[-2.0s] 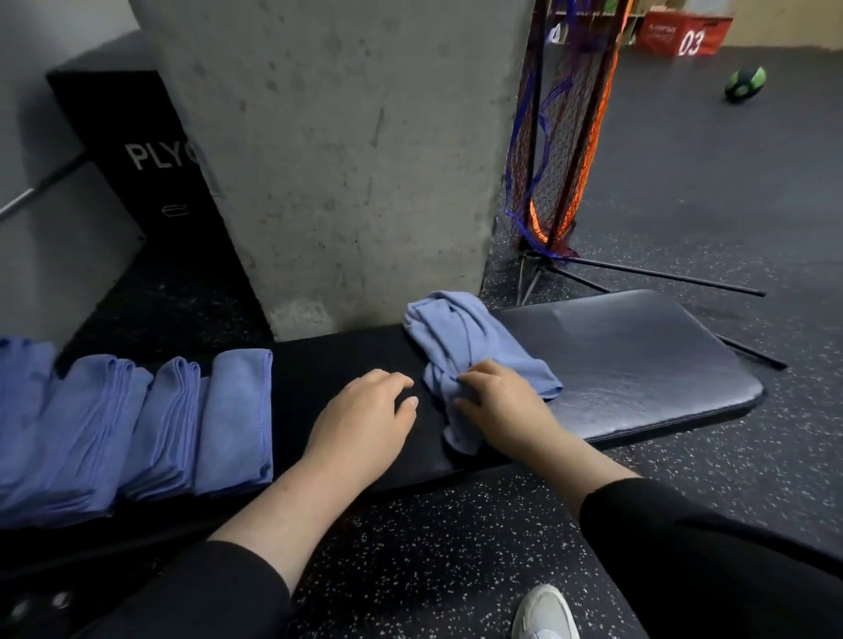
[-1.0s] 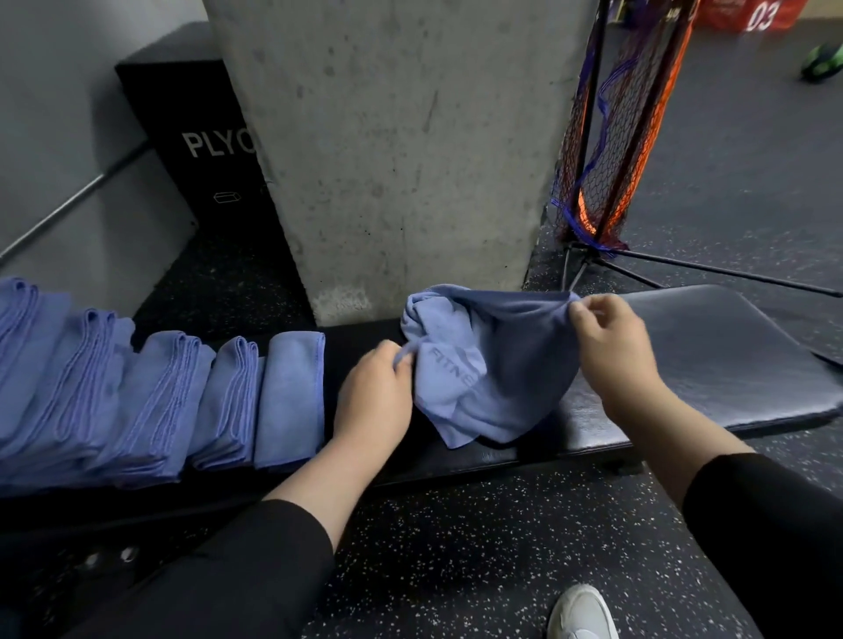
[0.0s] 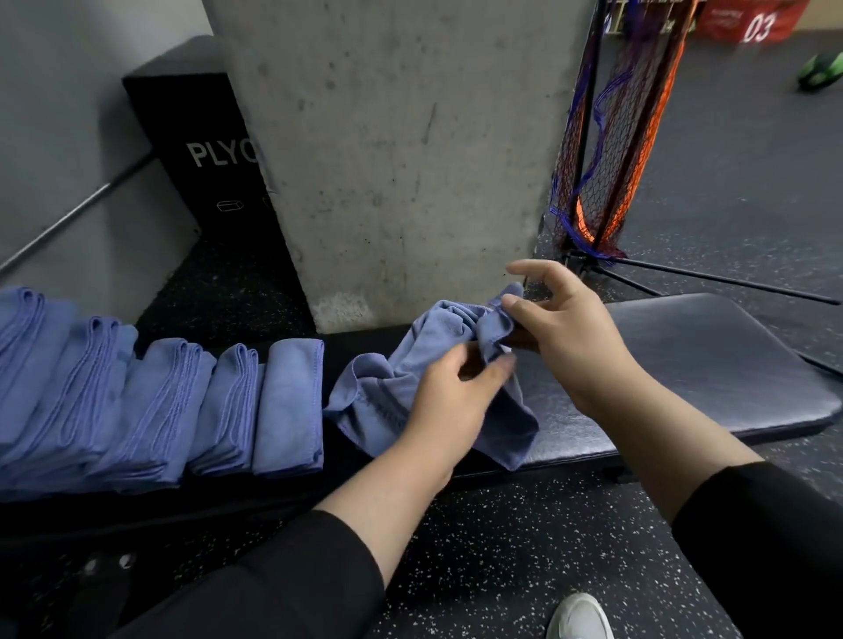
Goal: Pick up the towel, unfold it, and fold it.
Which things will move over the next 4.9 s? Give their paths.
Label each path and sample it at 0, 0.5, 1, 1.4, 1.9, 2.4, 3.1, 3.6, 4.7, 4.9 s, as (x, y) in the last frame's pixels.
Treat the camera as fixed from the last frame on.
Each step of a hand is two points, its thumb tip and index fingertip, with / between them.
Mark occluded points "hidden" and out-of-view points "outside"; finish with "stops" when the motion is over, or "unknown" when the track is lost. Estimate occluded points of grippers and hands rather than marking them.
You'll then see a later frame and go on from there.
blue microfiber towel: (428, 369) (452, 371) (457, 318) (490, 388) (436, 307) (446, 26) (455, 382) (460, 415) (458, 389) (461, 401)
left hand: (510, 353)/(506, 357) (459, 338)/(449, 355) (256, 170)/(260, 201) (287, 264)/(286, 273) (315, 155)/(335, 168) outside (337, 365)/(339, 388) (385, 451)/(369, 476) (388, 350)/(383, 364) (392, 365)/(385, 377)
right hand: (504, 300)/(501, 279) (508, 315)/(518, 312) (645, 118)/(692, 117) (663, 206)/(694, 245) (570, 139)/(562, 168) outside (574, 378)/(595, 398) (561, 429)/(576, 450) (525, 334)/(524, 343) (534, 352)/(534, 359)

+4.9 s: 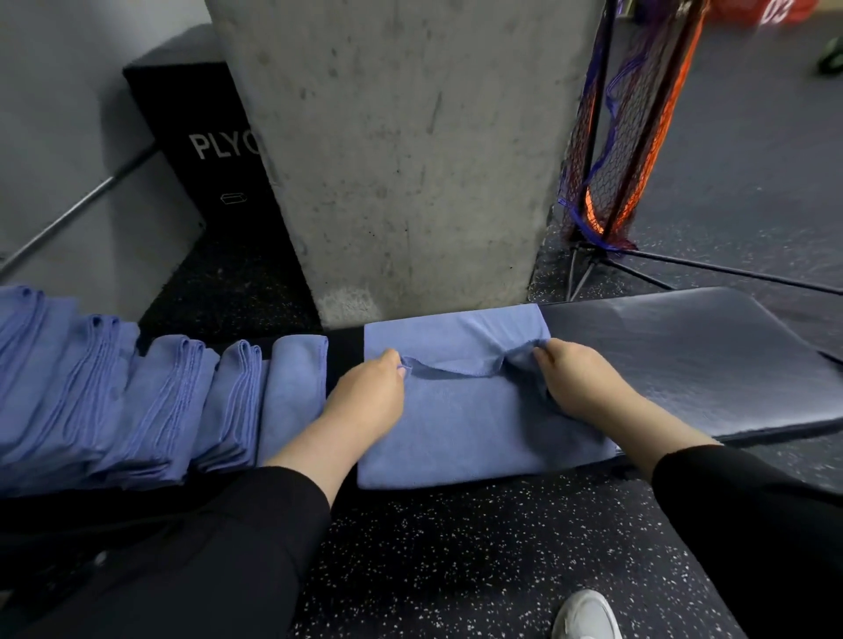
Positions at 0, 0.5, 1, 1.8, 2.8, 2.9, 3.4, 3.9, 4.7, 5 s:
blue microfiber towel: (468, 399) (484, 429) (475, 410) (472, 419) (480, 431) (481, 439) (481, 424) (485, 425) (486, 419) (492, 418)
left hand: (396, 362)/(390, 374) (370, 394)/(367, 421) (374, 320)/(381, 337) (377, 404)/(374, 429) (410, 382)/(402, 400) (400, 385)/(396, 405) (372, 346)/(374, 359) (363, 337)/(365, 337) (380, 345)/(387, 336) (346, 325)/(337, 333)
right hand: (542, 349)/(543, 356) (587, 369)/(591, 402) (554, 304)/(551, 335) (555, 393)/(576, 418) (542, 356)/(556, 385) (545, 360)/(563, 392) (554, 318)/(553, 341) (556, 316)/(565, 341) (557, 327)/(575, 326) (602, 302)/(638, 311)

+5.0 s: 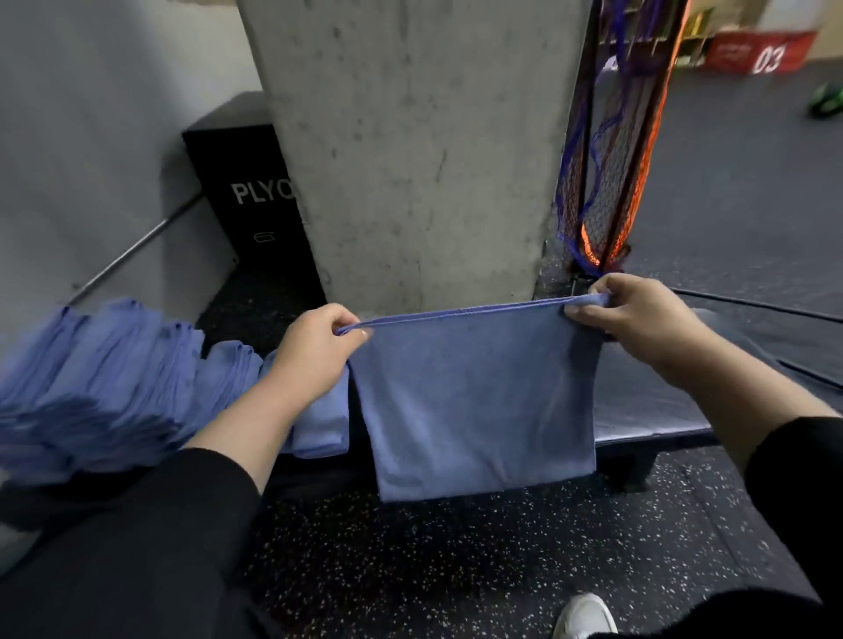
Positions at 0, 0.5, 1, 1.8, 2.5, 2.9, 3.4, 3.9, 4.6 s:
blue microfiber towel: (481, 399) (489, 365) (491, 402) (469, 389) (468, 392) (474, 389) (489, 408) (488, 393) (482, 386)
left hand: (366, 328)/(360, 334) (279, 244)/(277, 278) (331, 257)/(334, 281) (452, 395)/(451, 368) (415, 472)/(413, 440) (397, 449)/(383, 459) (393, 379)/(381, 394) (404, 347)/(400, 350) (445, 377)/(442, 371)
right hand: (564, 307)/(593, 314) (679, 204)/(700, 212) (624, 233)/(641, 238) (489, 390)/(494, 359) (573, 445)/(561, 432) (589, 417)/(592, 428) (579, 368)/(590, 386) (557, 342)/(572, 356) (492, 383)/(508, 378)

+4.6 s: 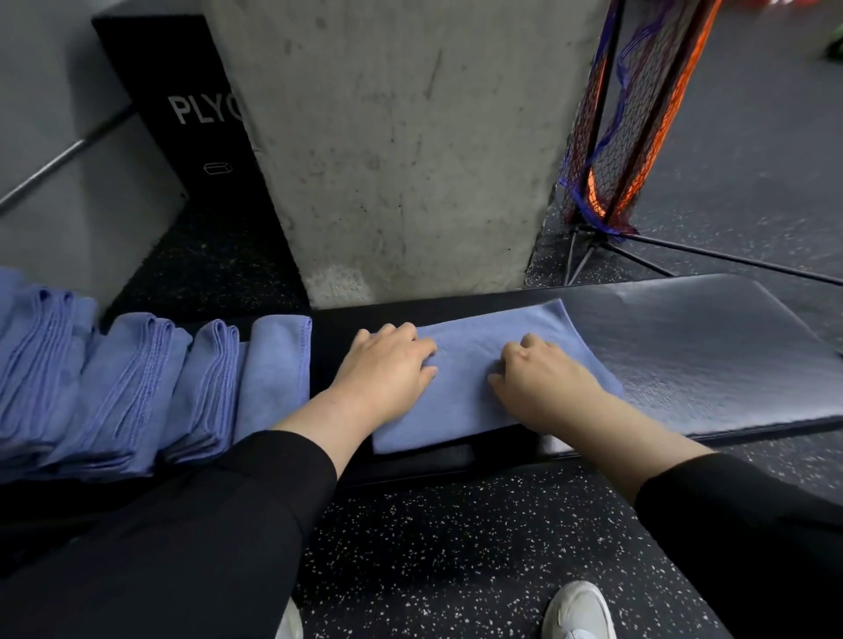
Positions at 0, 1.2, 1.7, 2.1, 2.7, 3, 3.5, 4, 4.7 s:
blue microfiber towel: (481, 372) (460, 366) (484, 391) (491, 416) (483, 395) (476, 395) (478, 399) (483, 401) (479, 378)
left hand: (435, 360)/(431, 351) (431, 437)/(424, 422) (418, 409)/(402, 419) (433, 375)/(438, 365) (427, 345)/(434, 317) (456, 400)/(457, 357) (446, 391)/(435, 384) (449, 424)/(435, 422) (465, 400)/(451, 347)
right hand: (495, 368)/(512, 361) (495, 447)/(489, 437) (543, 394)/(541, 410) (547, 386)/(544, 385) (529, 333)/(541, 320) (485, 405)/(485, 364) (517, 434)/(511, 397) (524, 440)/(527, 413) (511, 386)/(506, 356)

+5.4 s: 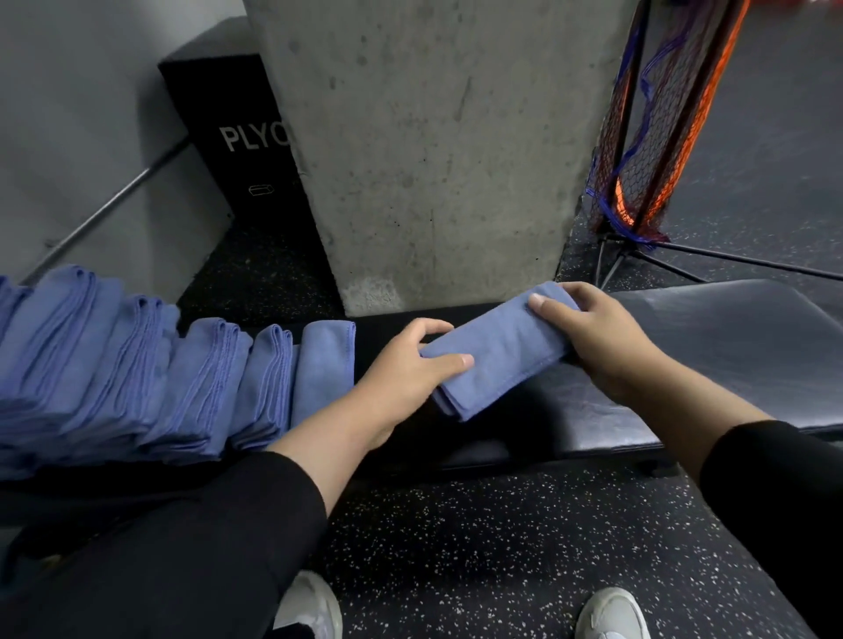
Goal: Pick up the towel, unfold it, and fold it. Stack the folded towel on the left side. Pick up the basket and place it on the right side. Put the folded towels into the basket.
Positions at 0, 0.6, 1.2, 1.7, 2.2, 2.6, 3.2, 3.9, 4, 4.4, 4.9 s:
blue microfiber towel: (501, 349) (316, 367) (300, 376) stops
teal basket with orange handles: hidden outside outside outside outside outside outside outside outside (351, 122) (585, 310)
left hand: (472, 358)/(460, 332) (289, 416)/(265, 392) (239, 433)/(265, 410) outside outside outside outside unknown
right hand: (530, 295)/(534, 292) (340, 310)/(336, 302) (291, 292)/(307, 273) outside outside outside outside outside outside outside (771, 270)/(730, 266)

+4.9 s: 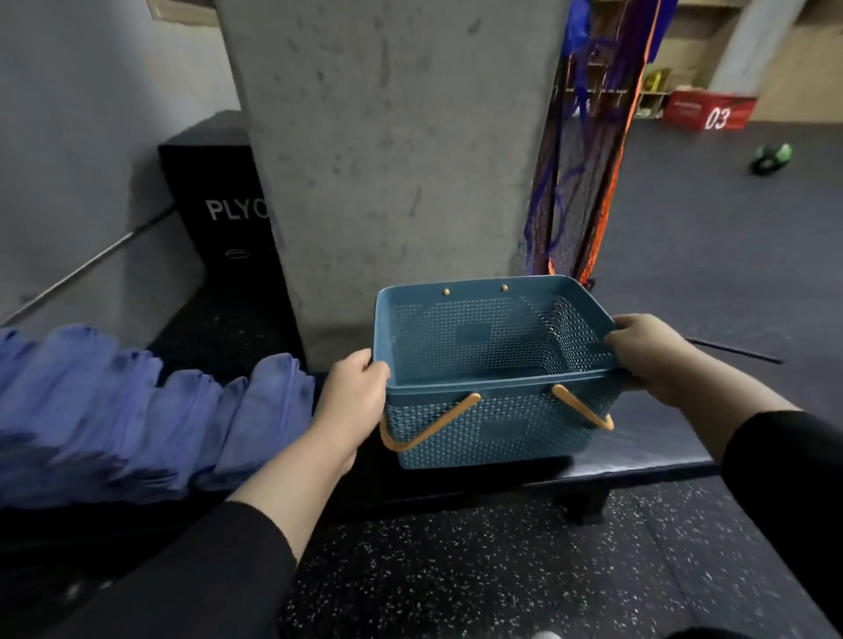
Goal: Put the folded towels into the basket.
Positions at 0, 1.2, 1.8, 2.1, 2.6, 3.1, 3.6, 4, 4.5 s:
blue microfiber towel: (267, 415) (264, 414) (254, 388) (244, 342) (424, 282) (420, 378) (405, 377) stops
blue microfiber towel: (244, 477) (244, 477) (244, 477) (244, 477) (244, 477) (244, 477) (244, 477) (244, 477) (270, 435)
left hand: (380, 374)/(396, 374) (216, 420)/(211, 439) (249, 375)/(260, 383) (237, 340)/(241, 329) (319, 312)/(332, 304) (389, 333)/(381, 330) (317, 328)/(324, 321) (212, 379)/(237, 374) (199, 420)/(229, 408)
right hand: (610, 345)/(588, 342) (259, 423)/(281, 401) (261, 393)/(269, 365) (233, 345)/(306, 294) (437, 269)/(438, 271) (424, 379)/(427, 380) (419, 347)/(447, 354) (258, 306)/(263, 315) (262, 436)/(304, 429)

